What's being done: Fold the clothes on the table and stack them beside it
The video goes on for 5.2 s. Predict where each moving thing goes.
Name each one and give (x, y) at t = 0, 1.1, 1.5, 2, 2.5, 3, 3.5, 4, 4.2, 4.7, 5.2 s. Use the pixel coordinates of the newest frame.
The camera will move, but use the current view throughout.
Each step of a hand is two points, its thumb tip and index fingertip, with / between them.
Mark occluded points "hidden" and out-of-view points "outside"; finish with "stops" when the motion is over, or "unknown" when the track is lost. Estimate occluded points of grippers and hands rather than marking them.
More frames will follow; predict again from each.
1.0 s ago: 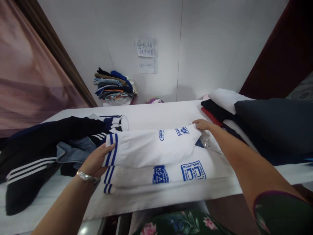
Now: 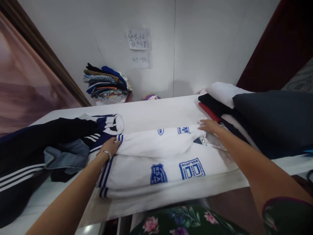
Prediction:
white collared sweatshirt with blue stripes and logos: (167, 157) (169, 155) (169, 155) (169, 155) (169, 155) (171, 156) (177, 155) stops
right hand: (199, 128)/(200, 122) (188, 135)/(187, 129) (198, 130)/(199, 125) (177, 148)/(178, 137) (180, 149)/(179, 139) (181, 148)/(180, 139) (160, 158)/(159, 147) (160, 158)/(158, 147) (157, 164)/(155, 150) (160, 156)/(154, 151) (159, 174)/(154, 161)

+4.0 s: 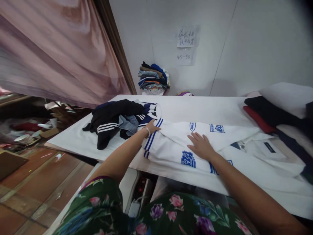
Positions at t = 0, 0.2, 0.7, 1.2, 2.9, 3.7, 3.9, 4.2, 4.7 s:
white collared sweatshirt with blue stripes and logos: (206, 148) (206, 148) (205, 148) (205, 148) hidden hidden (222, 148) (225, 150) (227, 149)
left hand: (161, 129)/(154, 120) (160, 129)/(153, 120) (166, 137)/(167, 129) (161, 142)/(166, 136) unknown
right hand: (189, 145)/(188, 136) (185, 148)/(185, 137) (190, 143)/(185, 138) (187, 156)/(184, 146) (184, 149)/(182, 140) (186, 148)/(184, 139) (191, 151)/(189, 139) (213, 174)/(205, 165) (240, 187)/(232, 173)

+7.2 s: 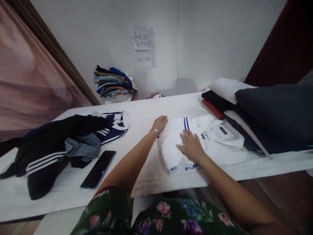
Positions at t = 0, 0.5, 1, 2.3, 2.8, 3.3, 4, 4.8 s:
white collared sweatshirt with blue stripes and logos: (197, 142) (195, 142) (164, 146) (166, 145) (167, 145) (168, 145) (166, 145) (170, 145)
right hand: (177, 144)/(179, 134) (176, 143)/(178, 134) (148, 156)/(148, 142) (165, 133)/(164, 125) (144, 146)/(143, 129) (152, 136)/(155, 128) (152, 139)/(153, 131) (186, 135)/(184, 128)

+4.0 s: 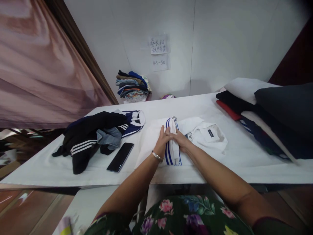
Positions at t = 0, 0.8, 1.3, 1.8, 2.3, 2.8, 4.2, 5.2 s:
white collared sweatshirt with blue stripes and logos: (179, 140) (183, 142) (191, 141) stops
left hand: (171, 136)/(163, 125) (168, 140)/(165, 132) (179, 141)/(175, 131) (182, 139)/(178, 130) (186, 126)/(182, 120) (185, 127)/(179, 122) (167, 161)/(174, 147) (174, 152)/(171, 141)
right hand: (167, 133)/(167, 127) (199, 133)/(197, 126) (213, 132)/(211, 124) (215, 131)/(215, 121) (190, 139)/(189, 128) (189, 137)/(190, 128) (220, 158)/(209, 148) (207, 153)/(205, 143)

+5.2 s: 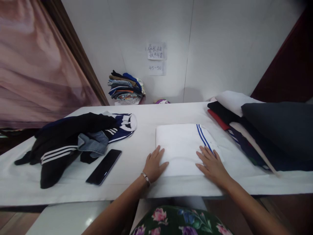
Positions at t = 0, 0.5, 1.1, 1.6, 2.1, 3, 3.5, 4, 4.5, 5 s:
white collared sweatshirt with blue stripes and logos: (186, 149) (185, 149) (171, 150) (171, 150) (171, 150) (170, 146) (179, 128) (180, 149) stops
left hand: (165, 162)/(163, 150) (165, 138)/(164, 140) (156, 138)/(150, 129) (169, 145)/(165, 137) (141, 146)/(146, 137) (145, 158)/(150, 147) (144, 106)/(146, 107) (157, 130)/(154, 127) (162, 135)/(160, 132) (178, 176)/(182, 161)
right hand: (199, 163)/(196, 153) (210, 143)/(215, 137) (186, 140)/(187, 129) (178, 135)/(181, 131) (206, 151)/(200, 139) (196, 157)/(190, 146) (204, 104)/(205, 93) (196, 126)/(197, 122) (191, 129)/(191, 126) (212, 173)/(204, 159)

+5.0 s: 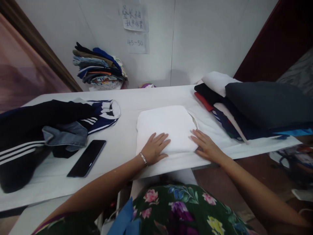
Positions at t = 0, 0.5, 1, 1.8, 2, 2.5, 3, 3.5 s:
left hand: (167, 156)/(170, 142) (175, 147)/(175, 135) (172, 138)/(174, 136) (172, 143)/(173, 144) (170, 149)/(172, 147) (139, 128)/(136, 128) (147, 123)/(148, 125) (147, 126)/(144, 124)
right hand: (196, 149)/(190, 139) (192, 135)/(188, 133) (189, 139)/(187, 134) (183, 145)/(179, 131) (180, 144)/(178, 132) (190, 125)/(192, 120) (184, 125)/(186, 118) (175, 120)/(177, 113)

